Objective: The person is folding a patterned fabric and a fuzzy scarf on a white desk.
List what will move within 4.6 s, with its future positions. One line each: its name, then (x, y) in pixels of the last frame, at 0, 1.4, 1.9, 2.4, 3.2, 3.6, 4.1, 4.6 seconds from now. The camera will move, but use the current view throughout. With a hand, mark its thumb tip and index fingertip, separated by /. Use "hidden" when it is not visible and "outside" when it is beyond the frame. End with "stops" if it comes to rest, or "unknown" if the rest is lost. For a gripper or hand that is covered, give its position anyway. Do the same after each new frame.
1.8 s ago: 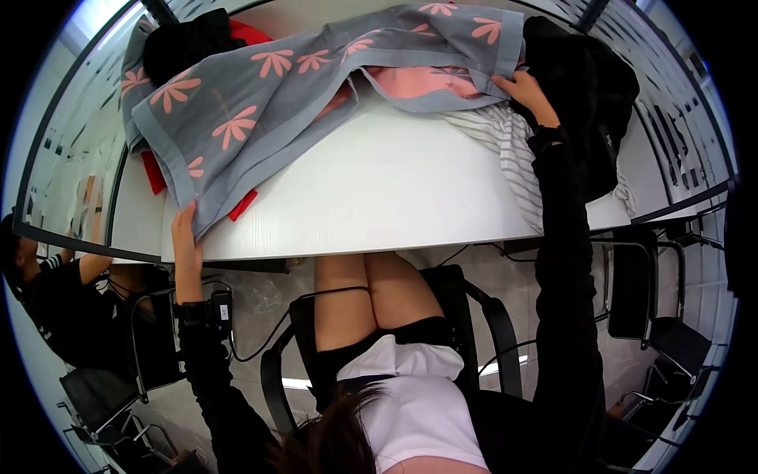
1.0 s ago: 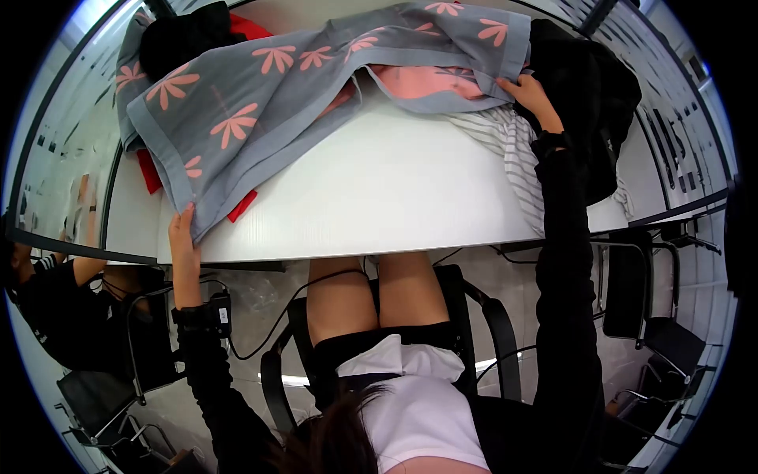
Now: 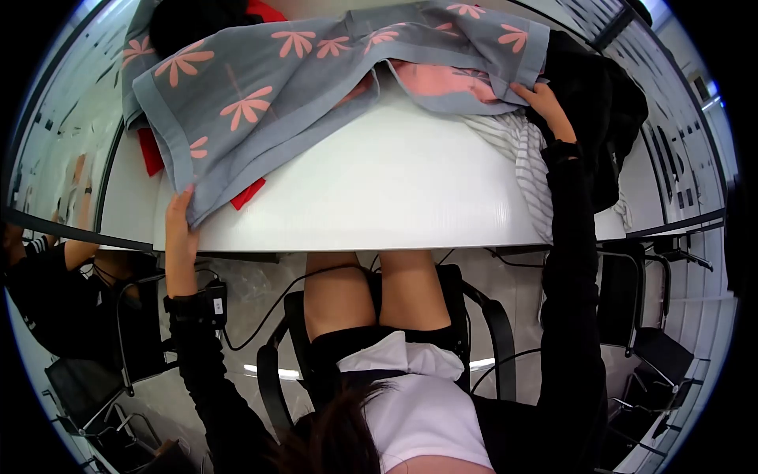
gray cloth with pink flowers: (346, 65) (355, 84) (356, 86) (354, 84) (369, 83) (375, 81) (378, 72) (367, 78)
left hand: (186, 185)/(194, 182) (162, 154)/(170, 152) (163, 137)/(169, 137) (221, 79)/(206, 76) (249, 70)/(235, 66) (218, 19)/(221, 23) (174, 60)/(179, 59) (184, 76)/(194, 75)
right hand: (512, 83)/(518, 89) (544, 72)/(541, 79) (545, 69)/(549, 78) (537, 75)/(548, 84) (516, 96)/(528, 103) (538, 62)/(549, 66) (584, 56)/(583, 64) (567, 65)/(568, 74)

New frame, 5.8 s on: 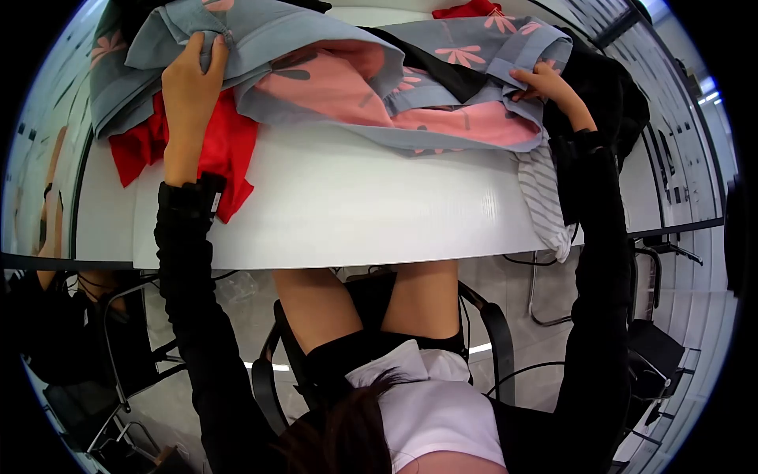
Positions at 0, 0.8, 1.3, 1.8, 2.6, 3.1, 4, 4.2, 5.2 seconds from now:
gray cloth with pink flowers: (361, 83) (382, 79) (402, 91) (411, 87) (390, 93) (388, 97) (397, 96) (397, 98) (368, 66)
left hand: (224, 38)/(210, 43) (262, 4)/(245, 2) (346, 9)/(326, 16) (360, 49)/(346, 42) (370, 55)/(355, 49) (367, 56)/(357, 45) (133, 54)/(148, 50) (82, 98)/(95, 92) (107, 123)/(112, 130)
right hand: (510, 74)/(519, 79) (508, 73)/(512, 86) (521, 87)/(528, 103) (530, 119)/(526, 128) (520, 120)/(517, 128) (520, 121)/(516, 128) (590, 86)/(584, 87) (604, 79)/(599, 82) (613, 86)/(608, 78)

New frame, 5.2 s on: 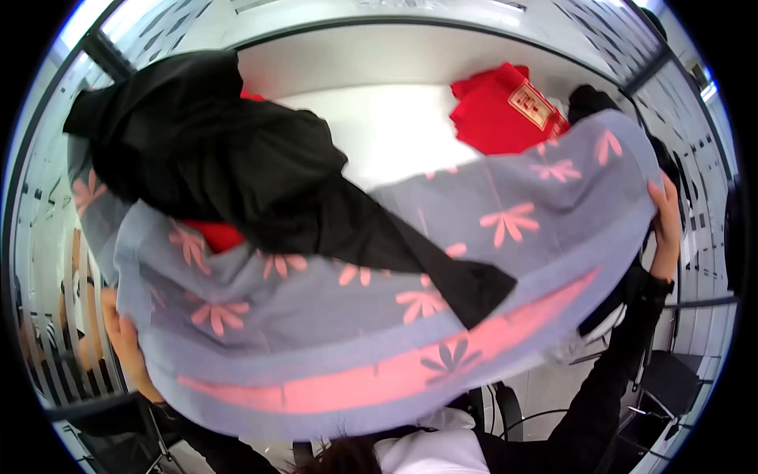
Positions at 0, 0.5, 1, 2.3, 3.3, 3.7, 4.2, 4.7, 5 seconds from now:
gray cloth with pink flowers: (379, 310) (394, 280) (393, 317) (401, 149) (396, 248) (396, 258) (404, 258) (398, 261) (391, 274)
left hand: (123, 316)/(127, 302) (170, 226)/(174, 221) (184, 224)/(192, 220) (59, 238)/(67, 223) (176, 341)/(181, 317) (172, 312)/(161, 284) (391, 293)/(404, 255) (386, 288)/(393, 248) (384, 289)/(397, 250)
right hand: (650, 182)/(644, 164) (621, 174)/(614, 163) (618, 168)/(613, 165) (693, 143)/(686, 139) (674, 189)/(666, 186) (667, 206)/(662, 192) (452, 270)/(448, 243) (435, 268)/(428, 242) (440, 272)/(434, 248)

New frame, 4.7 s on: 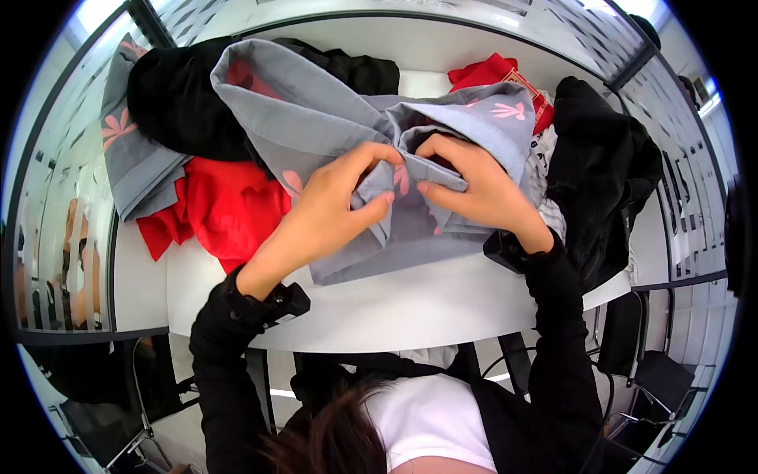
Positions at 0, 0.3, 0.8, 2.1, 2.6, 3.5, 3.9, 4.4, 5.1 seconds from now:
gray cloth with pink flowers: (397, 178) (391, 189) (386, 194) (419, 170) (410, 176) stops
left hand: (386, 198)/(393, 164) (385, 197)/(396, 166) (374, 206)/(387, 176) (431, 147)/(440, 119) (405, 204)/(417, 150) (414, 167)/(420, 140) (412, 143)/(414, 133) (417, 131)/(416, 121) (408, 133)/(413, 118)
right hand: (428, 189)/(422, 165) (433, 191)/(428, 171) (436, 200)/(431, 181) (485, 124)/(484, 106) (436, 160)/(437, 135) (437, 159)/(427, 130) (446, 156)/(431, 127) (448, 149)/(431, 119) (446, 146)/(430, 119)

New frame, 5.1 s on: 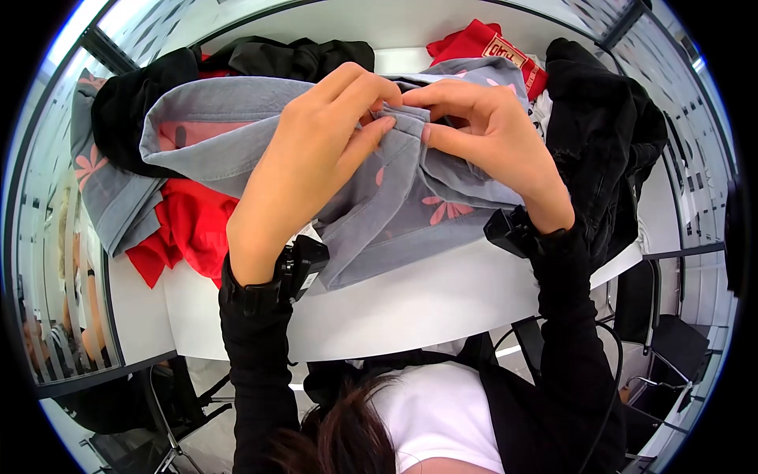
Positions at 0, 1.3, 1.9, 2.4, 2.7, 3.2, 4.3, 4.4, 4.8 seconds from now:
gray cloth with pink flowers: (385, 178) (383, 188) (383, 189) (384, 186) (388, 196) (380, 185) stops
left hand: (381, 123)/(383, 105) (368, 149)/(380, 130) (366, 149)/(379, 134) (371, 144)/(382, 128) (375, 150)/(382, 130) (370, 143)/(383, 124) (368, 152)/(370, 130) (370, 152)/(370, 132) (377, 154)/(378, 128)
right hand: (427, 133)/(405, 102) (415, 158)/(415, 137) (417, 158)/(417, 138) (413, 157)/(413, 136) (417, 154)/(420, 133) (394, 174)/(408, 141) (409, 153)/(408, 135) (409, 151)/(409, 133) (414, 150)/(411, 134)

